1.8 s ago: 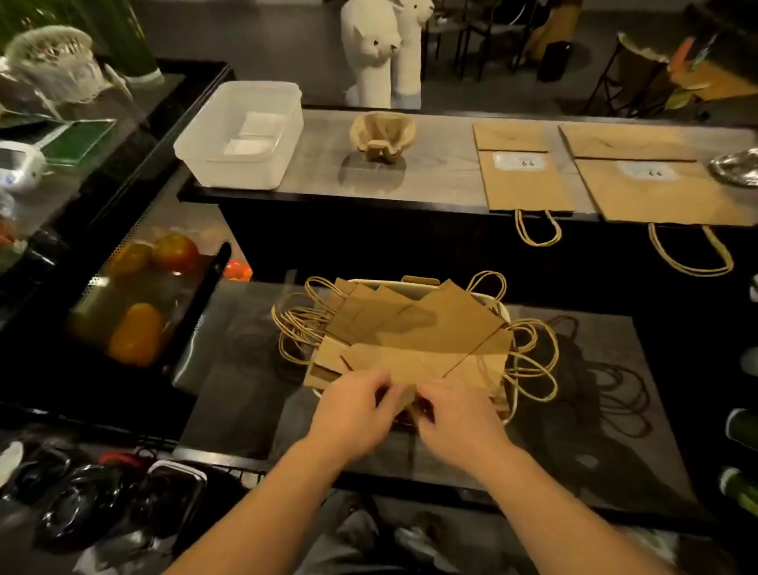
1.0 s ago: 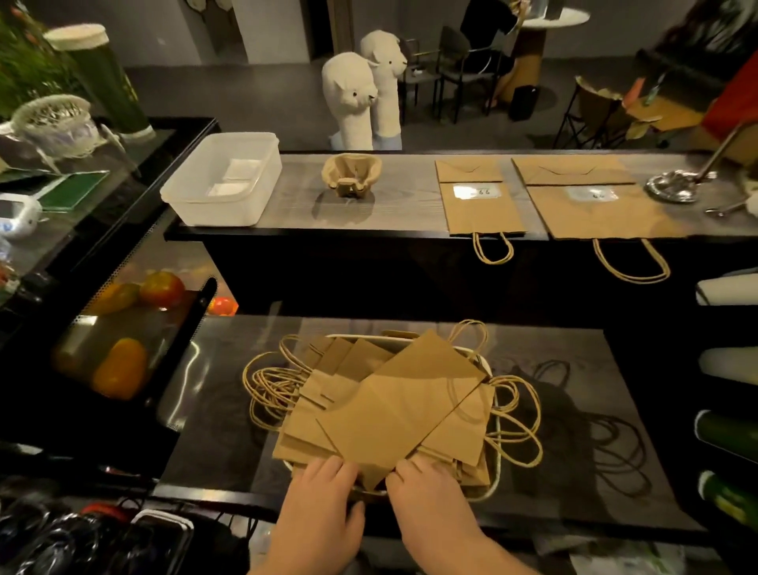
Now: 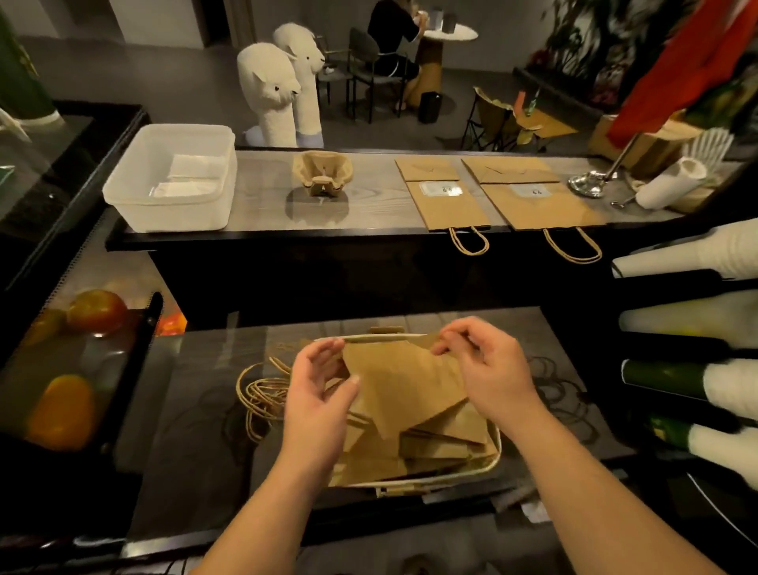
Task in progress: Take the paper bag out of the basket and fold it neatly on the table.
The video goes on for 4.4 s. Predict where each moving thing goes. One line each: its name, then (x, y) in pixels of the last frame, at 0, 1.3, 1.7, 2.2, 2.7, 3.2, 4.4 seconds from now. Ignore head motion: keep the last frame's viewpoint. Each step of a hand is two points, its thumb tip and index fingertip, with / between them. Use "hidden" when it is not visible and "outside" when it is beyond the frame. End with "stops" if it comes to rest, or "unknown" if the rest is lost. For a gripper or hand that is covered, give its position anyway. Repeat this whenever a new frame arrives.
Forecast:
bunch of narrow brown paper bags: (409, 382) (386, 411) (406, 345) (303, 394) (299, 388) (339, 375) (283, 375)
narrow brown paper bag: hidden hidden (385, 411) (410, 404) (446, 322) hidden hidden
narrow brown paper bag: hidden hidden hidden hidden (421, 411) hidden (427, 327)
left hand: (356, 379)/(342, 342) (314, 412)/(310, 392) (329, 381)/(314, 359) (293, 398)/(276, 374) (295, 394)/(274, 373) (333, 367)/(322, 354) (267, 360)/(267, 345)
right hand: (449, 333)/(436, 336) (411, 420)/(397, 400) (449, 308)/(441, 320) (420, 446)/(405, 385) (462, 299)/(450, 295) (379, 332)/(371, 325) (470, 300)/(448, 298)

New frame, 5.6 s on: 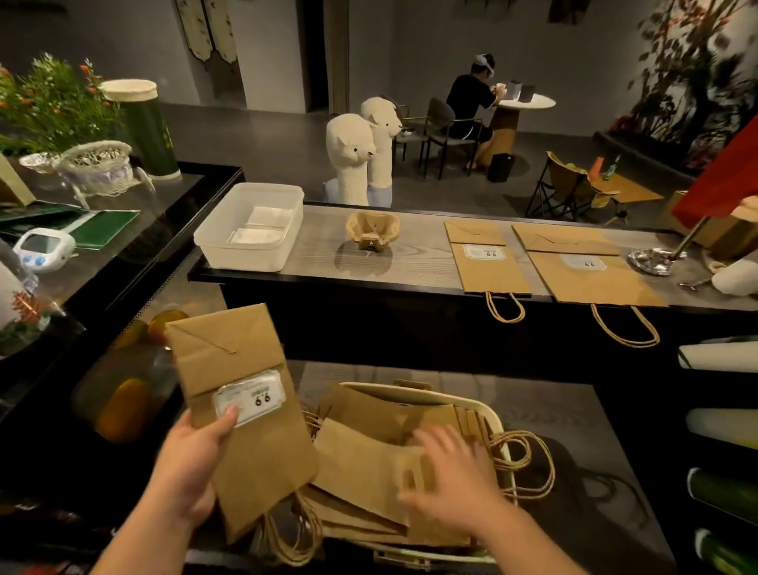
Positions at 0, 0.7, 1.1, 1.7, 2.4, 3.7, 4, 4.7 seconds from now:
bunch of narrow brown paper bags: (245, 415) (202, 392) (284, 399) (357, 379) (235, 344) (394, 382) (403, 388) (338, 355)
narrow brown paper bag: (385, 472) (441, 384) (422, 469) hidden hidden hidden hidden hidden
left hand: (239, 406)/(236, 393) (188, 383)/(183, 367) (275, 384)/(275, 371) (348, 362)/(345, 347) (224, 337)/(215, 324) unknown
right hand: (399, 495)/(411, 427) (468, 389)/(459, 375) (446, 393)/(427, 400) (366, 332)/(403, 268) (402, 475)/(406, 450) (372, 351)/(448, 299) (384, 368)/(437, 292) (405, 395)/(401, 374)

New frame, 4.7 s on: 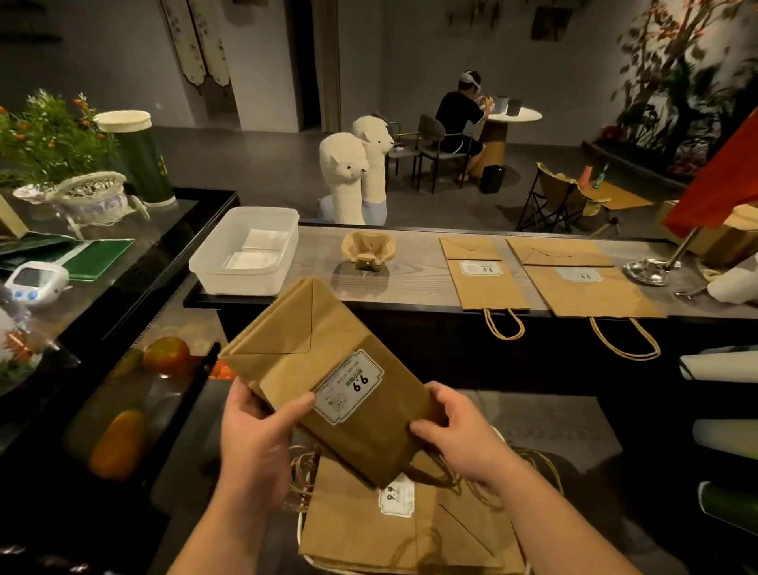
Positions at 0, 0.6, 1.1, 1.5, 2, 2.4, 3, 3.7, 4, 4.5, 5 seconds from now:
bunch of narrow brown paper bags: (338, 382) (347, 477) (345, 482) (345, 483) (345, 478) (398, 383) (487, 294) (496, 266) (496, 249) (482, 268) (490, 266)
left hand: (309, 402)/(283, 360) (265, 501)/(260, 466) (274, 490)/(265, 462) (274, 483)/(274, 469) (279, 462)/(274, 452) (358, 326)/(349, 316) (459, 290)/(468, 285) (479, 262)/(491, 245) (477, 249)/(472, 246) (470, 272)/(457, 269) (472, 276)/(467, 273)
right hand: (407, 420)/(403, 399) (389, 467)/(381, 433) (383, 456)/(377, 425) (388, 450)/(381, 438) (398, 453)/(385, 429) (465, 382)/(447, 371) (535, 327)/(527, 305) (539, 281)/(525, 274) (536, 255)/(527, 258) (515, 278)/(515, 291) (525, 276)/(526, 277)

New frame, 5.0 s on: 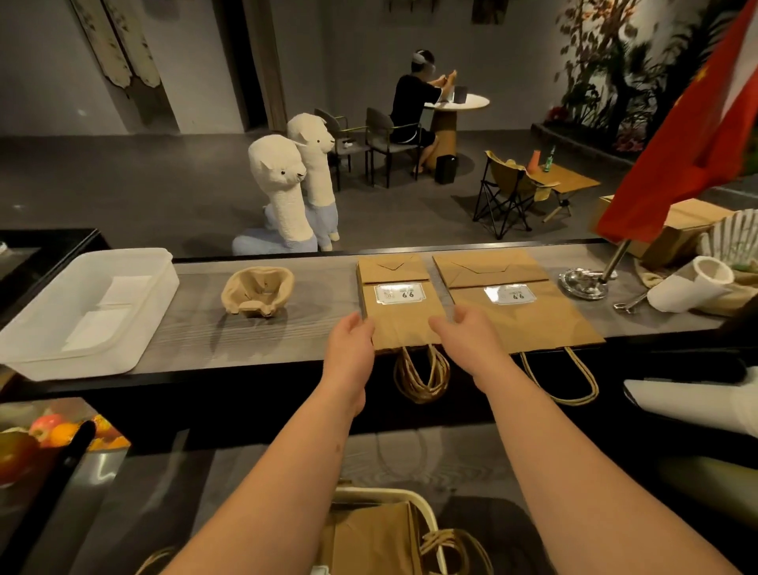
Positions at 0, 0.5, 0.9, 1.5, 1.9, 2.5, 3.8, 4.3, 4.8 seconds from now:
bunch of wide brown paper bags: (365, 541) (365, 541) (371, 551) (370, 498) (373, 524) (274, 536) (299, 525) (262, 542) (144, 531)
left hand: (374, 322)/(374, 313) (276, 564)/(279, 529) outside outside/(154, 548) outside/(274, 546) outside outside outside outside
right hand: (435, 318)/(442, 314) outside/(348, 524) outside/(412, 538) outside/(344, 571) outside outside/(397, 545) outside/(193, 555) outside outside

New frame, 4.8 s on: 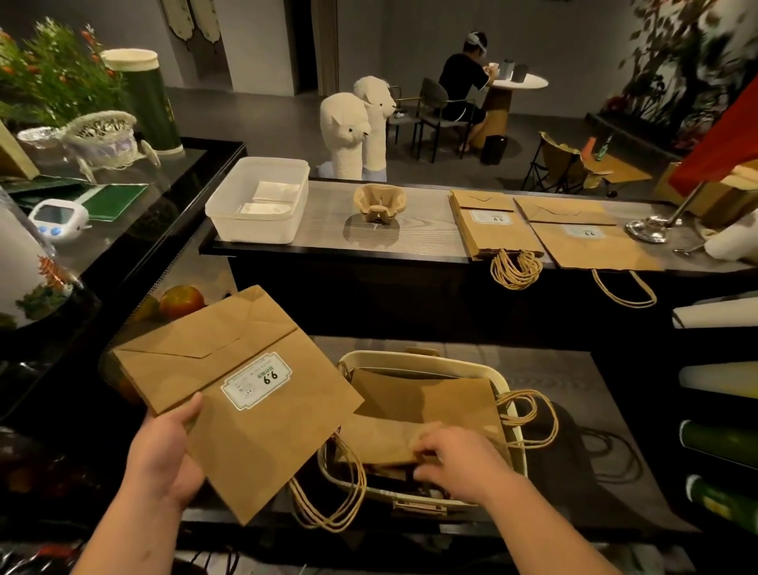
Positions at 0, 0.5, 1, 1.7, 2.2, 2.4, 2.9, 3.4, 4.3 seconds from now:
bunch of wide brown paper bags: (246, 397) (272, 397) (372, 395) (368, 386) (357, 407) (355, 404) (356, 401) (356, 375) (528, 252)
wide brown paper bag: (420, 417) (456, 324) hidden hidden hidden hidden hidden hidden hidden
left hand: (193, 394)/(197, 380) (225, 395)/(222, 372) (292, 366)/(303, 341) (305, 370)/(301, 361) (301, 410)/(280, 371) (288, 398)/(286, 384) (281, 399)/(283, 376) (285, 359)/(288, 346) (497, 279)/(503, 270)
right hand: (415, 469)/(408, 443) (514, 316)/(503, 307) (427, 337)/(423, 344) (426, 360)/(419, 345) (386, 366)/(377, 364) (390, 363)/(396, 361) (404, 360)/(409, 368) (417, 347)/(413, 342) (608, 274)/(593, 274)

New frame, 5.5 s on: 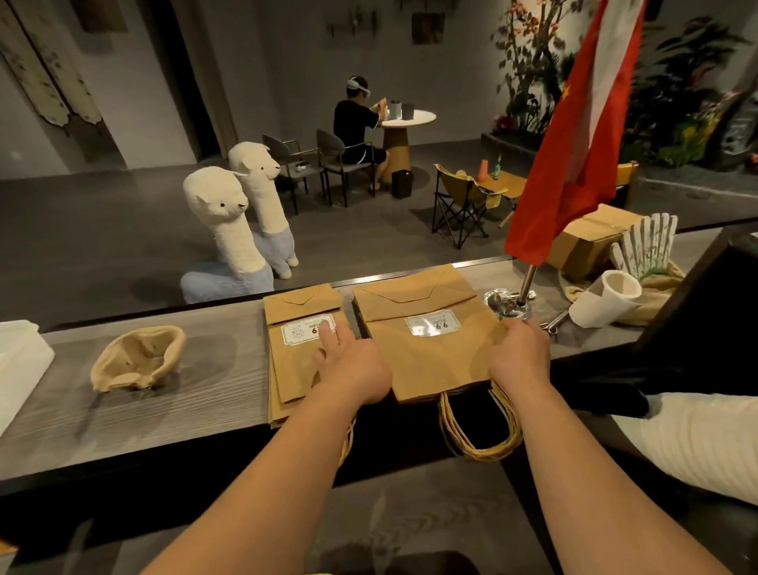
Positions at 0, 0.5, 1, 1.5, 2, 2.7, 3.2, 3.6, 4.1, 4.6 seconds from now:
left hand: (377, 364)/(373, 359) (380, 358)/(367, 342) (362, 403)/(348, 386) outside/(236, 557) outside outside outside outside outside outside
right hand: (504, 345)/(506, 325) (501, 337)/(503, 329) (464, 353)/(476, 325) outside outside outside outside outside outside outside

